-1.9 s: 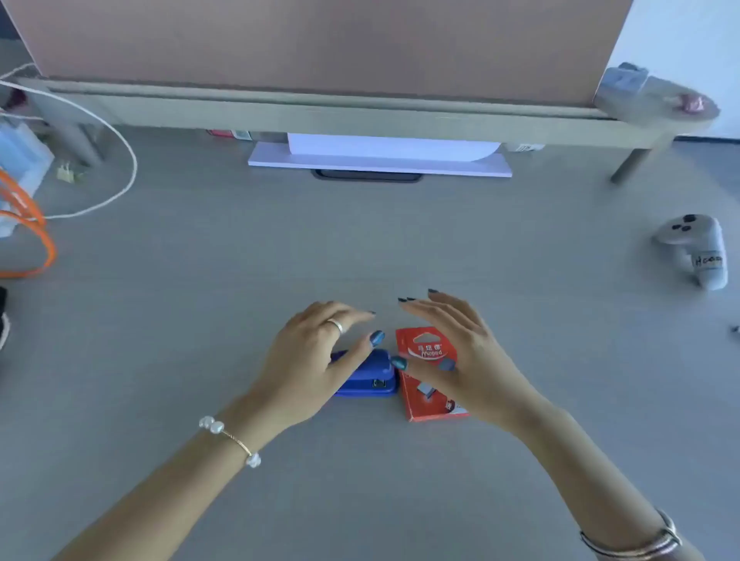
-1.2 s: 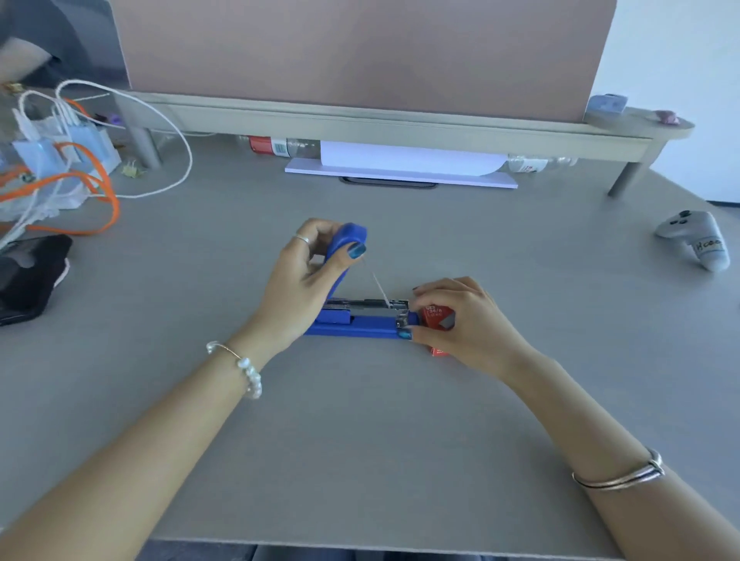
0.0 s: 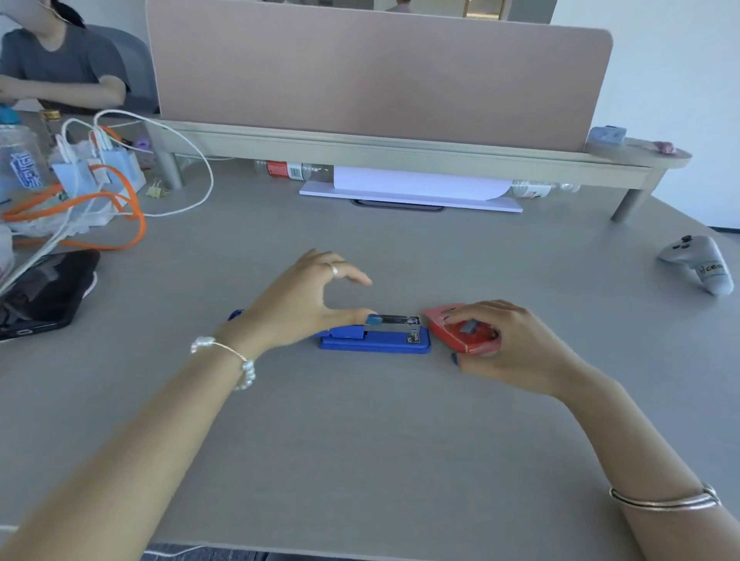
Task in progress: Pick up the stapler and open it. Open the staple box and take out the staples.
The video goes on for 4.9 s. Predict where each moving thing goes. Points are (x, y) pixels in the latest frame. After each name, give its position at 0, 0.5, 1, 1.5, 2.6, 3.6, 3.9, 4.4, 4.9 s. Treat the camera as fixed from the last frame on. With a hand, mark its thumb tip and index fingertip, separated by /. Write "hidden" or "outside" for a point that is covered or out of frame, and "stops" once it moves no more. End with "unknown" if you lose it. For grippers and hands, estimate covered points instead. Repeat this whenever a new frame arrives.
red staple box: (462, 331) (455, 317) (458, 320) (465, 325) (466, 318) (458, 324) (463, 323) (460, 327) (466, 314)
left hand: (378, 316)/(374, 283) (439, 317)/(448, 304) (419, 289)/(435, 289) (423, 325)/(453, 321) (446, 310)/(454, 299) (426, 300)/(450, 303) (442, 311)/(457, 302) (446, 317)/(460, 310) (426, 289)/(448, 281)
right hand: (455, 360)/(443, 318) (443, 339)/(444, 307) (446, 337)/(442, 313) (456, 336)/(448, 316) (455, 329)/(450, 308) (448, 338)/(443, 317) (444, 339)/(443, 317) (446, 339)/(446, 322) (455, 328)/(453, 311)

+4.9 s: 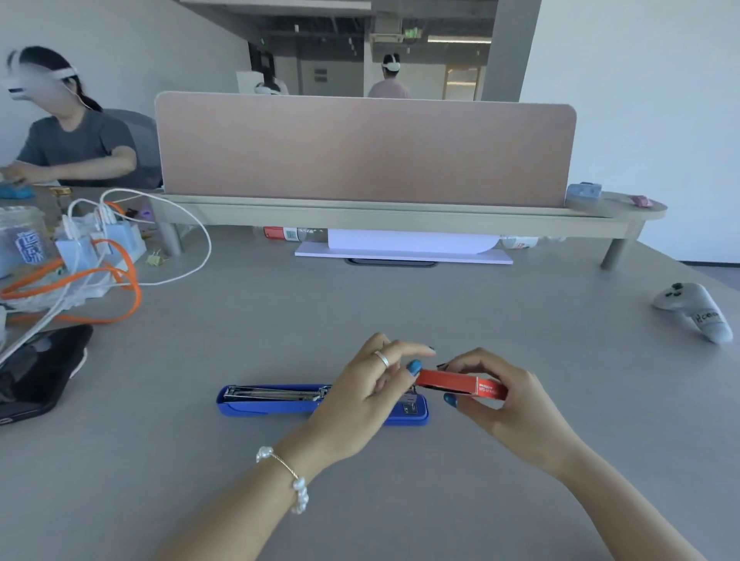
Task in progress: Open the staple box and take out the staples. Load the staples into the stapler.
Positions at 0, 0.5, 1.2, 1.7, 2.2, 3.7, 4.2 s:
strip of silver staples: hidden (390, 359) hidden hidden (401, 388) (391, 389) (387, 392)
left hand: (418, 362)/(439, 351) (405, 358)/(415, 337) (433, 381)/(442, 343) (425, 374)/(444, 363) (371, 339)/(393, 327) (377, 394)/(389, 351) (381, 399)/(393, 357)
right hand: (452, 399)/(447, 383) (475, 394)/(468, 372) (418, 407)/(408, 368) (425, 402)/(432, 394) (423, 387)/(403, 383) (407, 382)/(409, 398) (417, 380)/(407, 381)

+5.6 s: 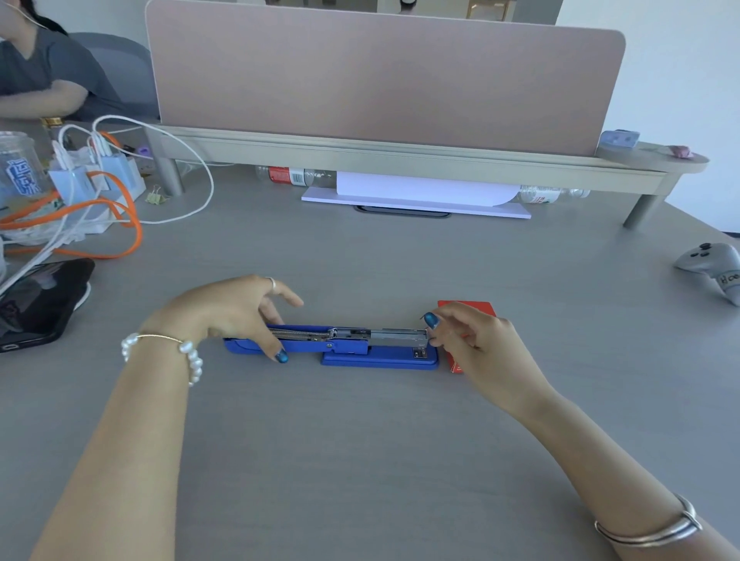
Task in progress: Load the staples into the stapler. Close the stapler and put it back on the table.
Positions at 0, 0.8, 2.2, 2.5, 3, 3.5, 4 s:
blue stapler: (345, 346) (387, 337) (401, 343) (401, 322) (399, 208) stops
red staple box: (465, 331) (465, 331) (476, 344) (480, 317) (460, 211) (442, 212) (441, 211)
left hand: (286, 367)/(305, 308) (401, 344)/(415, 297) (406, 335)/(409, 314) (402, 315)/(409, 298) (394, 206)/(397, 197) (398, 209)/(403, 204) (399, 211)/(399, 204)
right hand: (440, 325)/(429, 329) (462, 324)/(433, 307) (459, 374)/(447, 327) (454, 350)/(449, 305) (445, 241)/(446, 215) (429, 237)/(434, 216) (425, 236)/(433, 215)

